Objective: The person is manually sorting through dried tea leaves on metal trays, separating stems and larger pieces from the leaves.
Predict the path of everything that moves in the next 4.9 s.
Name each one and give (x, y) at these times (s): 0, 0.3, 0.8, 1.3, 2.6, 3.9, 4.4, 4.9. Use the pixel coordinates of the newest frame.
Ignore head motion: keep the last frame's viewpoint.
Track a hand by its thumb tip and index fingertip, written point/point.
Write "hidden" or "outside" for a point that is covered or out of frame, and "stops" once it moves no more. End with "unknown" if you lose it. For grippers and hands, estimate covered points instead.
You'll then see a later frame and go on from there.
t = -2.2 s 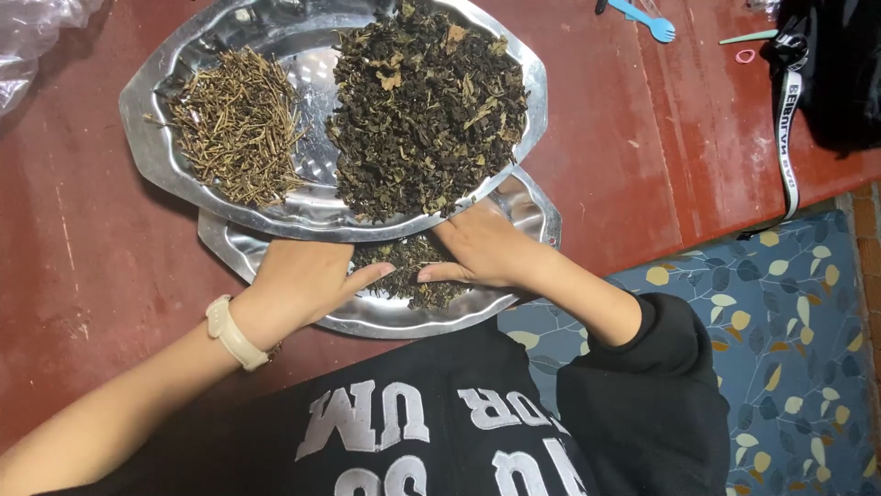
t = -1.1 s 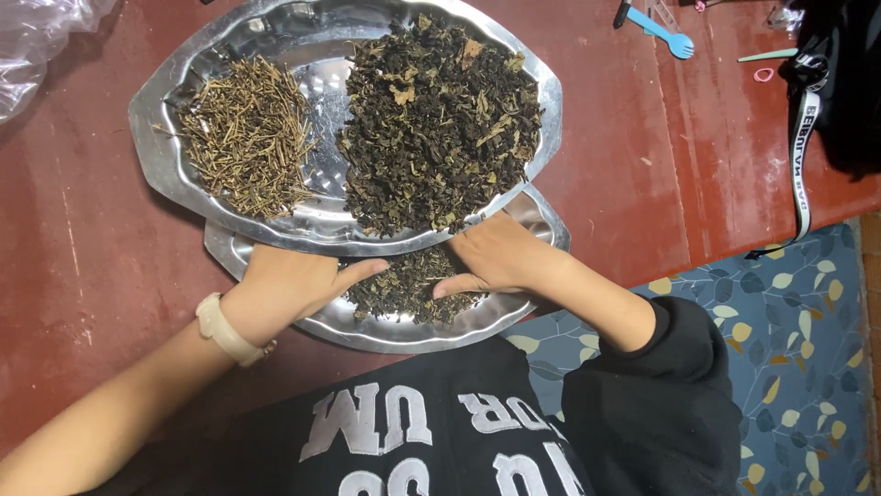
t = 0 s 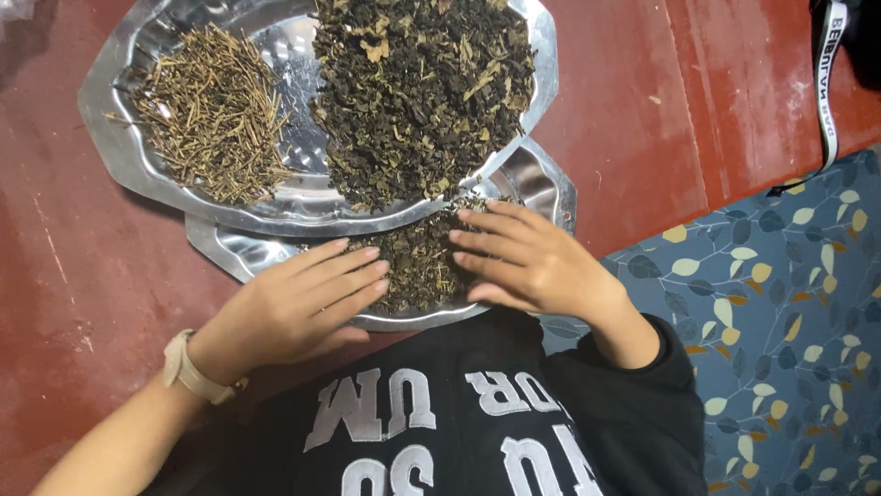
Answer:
small heap of unsorted tea leaf fragments: (420, 262) (401, 266) (399, 268) (405, 265) (400, 263) (402, 271) (409, 266) (409, 266)
left hand: (378, 338)/(386, 287) (361, 327)/(360, 294) (341, 322)/(347, 294) (339, 323)/(345, 291) (350, 314)/(347, 288) stops
right hand: (459, 301)/(457, 264) (419, 275)/(406, 264) (439, 251)/(438, 252) (468, 152)/(475, 97) (394, 272)/(392, 259) (433, 265)/(422, 256) (442, 256)/(431, 247) (460, 184)/(454, 119)

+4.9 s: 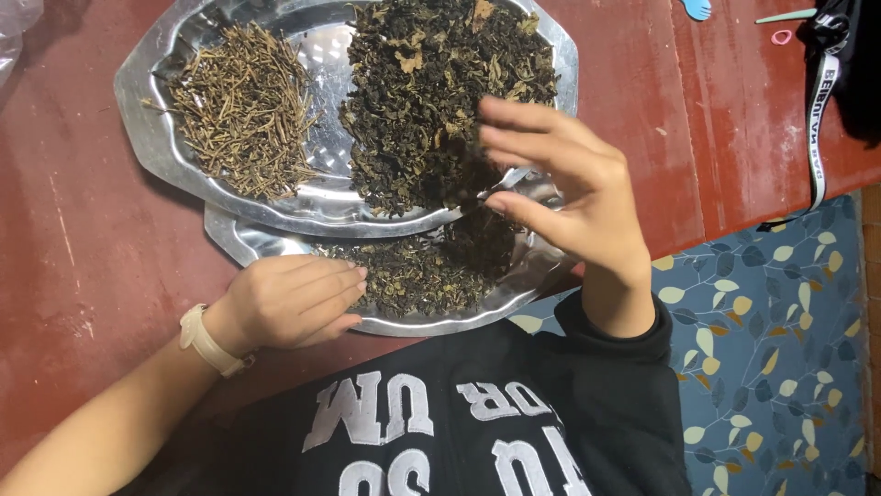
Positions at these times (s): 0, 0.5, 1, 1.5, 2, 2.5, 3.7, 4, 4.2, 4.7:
small heap of unsorted tea leaf fragments: (424, 271) (419, 272) (421, 272) (416, 273) (414, 277) (447, 262) (454, 265) stops
left hand: (362, 318)/(362, 288) (366, 319)/(364, 290) (364, 319)/(363, 290) (363, 320)/(363, 291) (363, 321)/(363, 291) (348, 323)/(346, 301) stops
right hand: (486, 197)/(487, 134) (433, 271)/(433, 274) (457, 193)/(451, 166) (410, 274)/(402, 267) (419, 261)/(409, 258) (373, 290)/(345, 260) (465, 269)/(463, 266) (482, 259)/(478, 264) (496, 254)/(491, 253) (487, 264)/(482, 253)

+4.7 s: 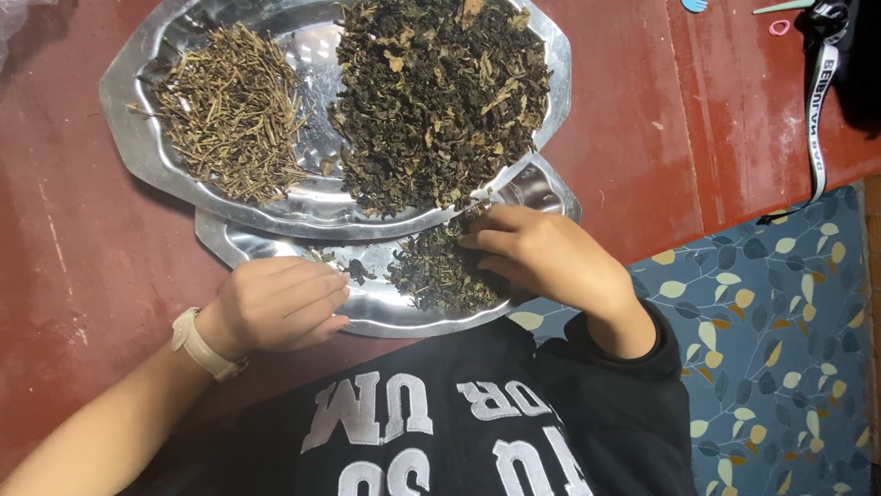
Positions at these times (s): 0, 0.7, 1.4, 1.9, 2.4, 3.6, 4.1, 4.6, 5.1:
left hand: (352, 318)/(342, 300) (351, 319)/(343, 301) (351, 320)/(343, 299) (346, 319)/(341, 296) (352, 297)/(335, 253) (413, 278)/(429, 259) (421, 282)/(427, 270) (412, 273)/(418, 276) (405, 278)/(426, 262)
right hand: (481, 262)/(475, 252) (477, 271)/(472, 264) (484, 268)/(482, 261) (486, 178)/(485, 124) (523, 264)/(521, 229) (438, 290)/(430, 241) (462, 273)/(460, 252) (445, 288)/(443, 281) (461, 225)/(466, 194)

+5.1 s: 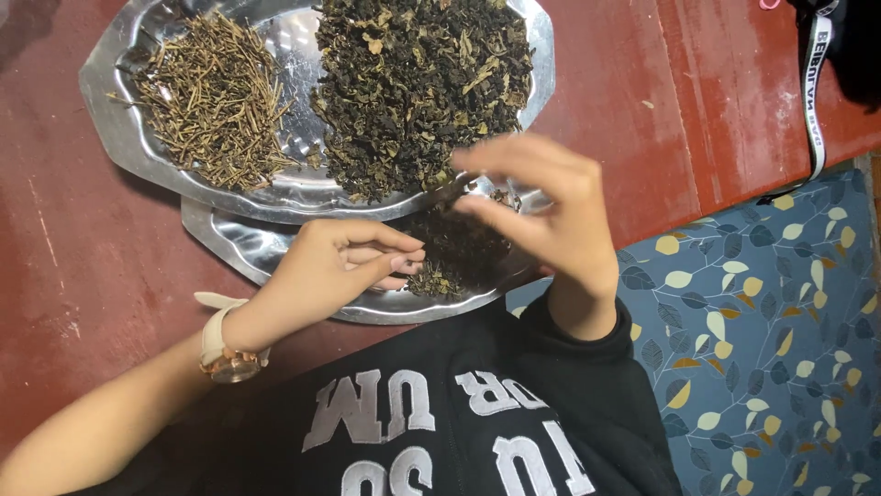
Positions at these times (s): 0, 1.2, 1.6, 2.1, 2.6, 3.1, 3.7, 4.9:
small heap of unsorted tea leaf fragments: (443, 251) (443, 251) (443, 251) (443, 251) (429, 253) (424, 252) (441, 251) (427, 249)
left hand: (400, 262)/(421, 246) (391, 250)/(414, 203) (368, 305)/(375, 270) (343, 267)/(282, 225) (381, 244)/(337, 224) (416, 267)/(387, 216) (407, 290)/(430, 237) (403, 267)/(406, 267)
right hand: (452, 203)/(456, 170) (433, 239)/(430, 243) (483, 175)/(479, 158) (465, 258)/(477, 172) (436, 268)/(440, 184) (436, 294)/(423, 210) (475, 284)/(464, 216) (434, 276)/(428, 262)

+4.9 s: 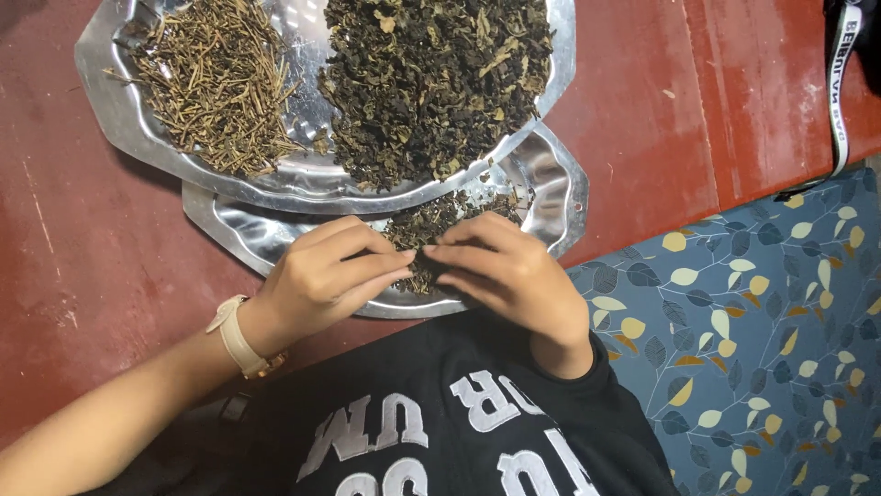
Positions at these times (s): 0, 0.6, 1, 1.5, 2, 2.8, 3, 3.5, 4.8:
small heap of unsorted tea leaf fragments: (434, 244) (434, 231) (434, 231) (434, 231) (428, 235) (431, 240) (431, 240) (431, 240) (415, 242)
left hand: (407, 262)/(410, 262) (399, 254)/(402, 246) (404, 263)/(409, 251) (415, 275)/(403, 241) (406, 261)/(409, 254) (403, 262)/(415, 247) (398, 257)/(411, 244) (417, 163)/(432, 137) (404, 256)/(397, 257)
right hand: (439, 273)/(434, 257) (434, 268)/(423, 266) (423, 263)/(414, 266) (496, 205)/(498, 183) (426, 263)/(426, 232) (465, 242)/(461, 229) (482, 238)/(476, 225) (493, 243)/(481, 226) (417, 263)/(406, 221)

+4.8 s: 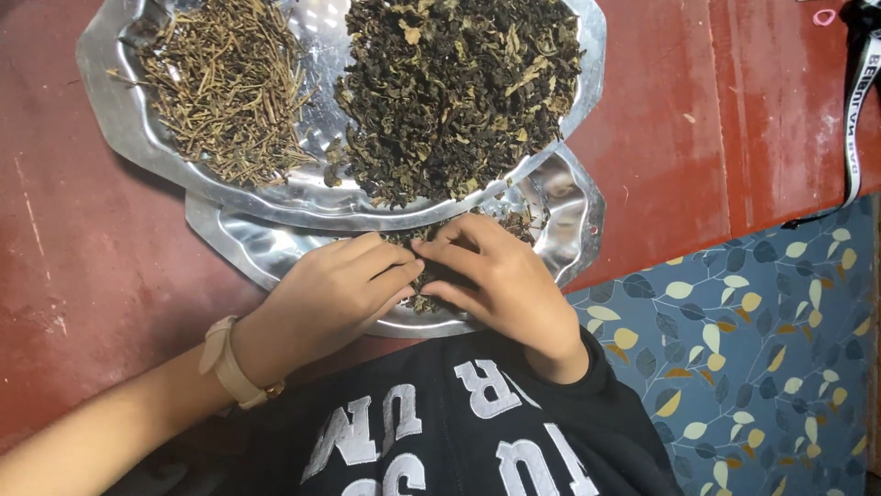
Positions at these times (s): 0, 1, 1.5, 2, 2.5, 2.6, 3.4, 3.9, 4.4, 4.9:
left hand: (411, 278)/(404, 279) (395, 236)/(423, 209) (360, 219)/(381, 206) (341, 197)/(344, 188) (364, 219)/(382, 190) (370, 224)/(389, 204) (375, 223)/(372, 232) (430, 312)/(429, 269) (289, 146)/(305, 167) (362, 202)/(319, 157)
right hand: (424, 286)/(415, 242) (476, 276)/(480, 264) (490, 171)/(496, 164) (514, 180)/(516, 168) (513, 190)/(512, 185) (498, 178)/(498, 170) (497, 175)/(503, 177) (450, 291)/(450, 282) (445, 289)/(450, 279) (443, 287)/(449, 276)

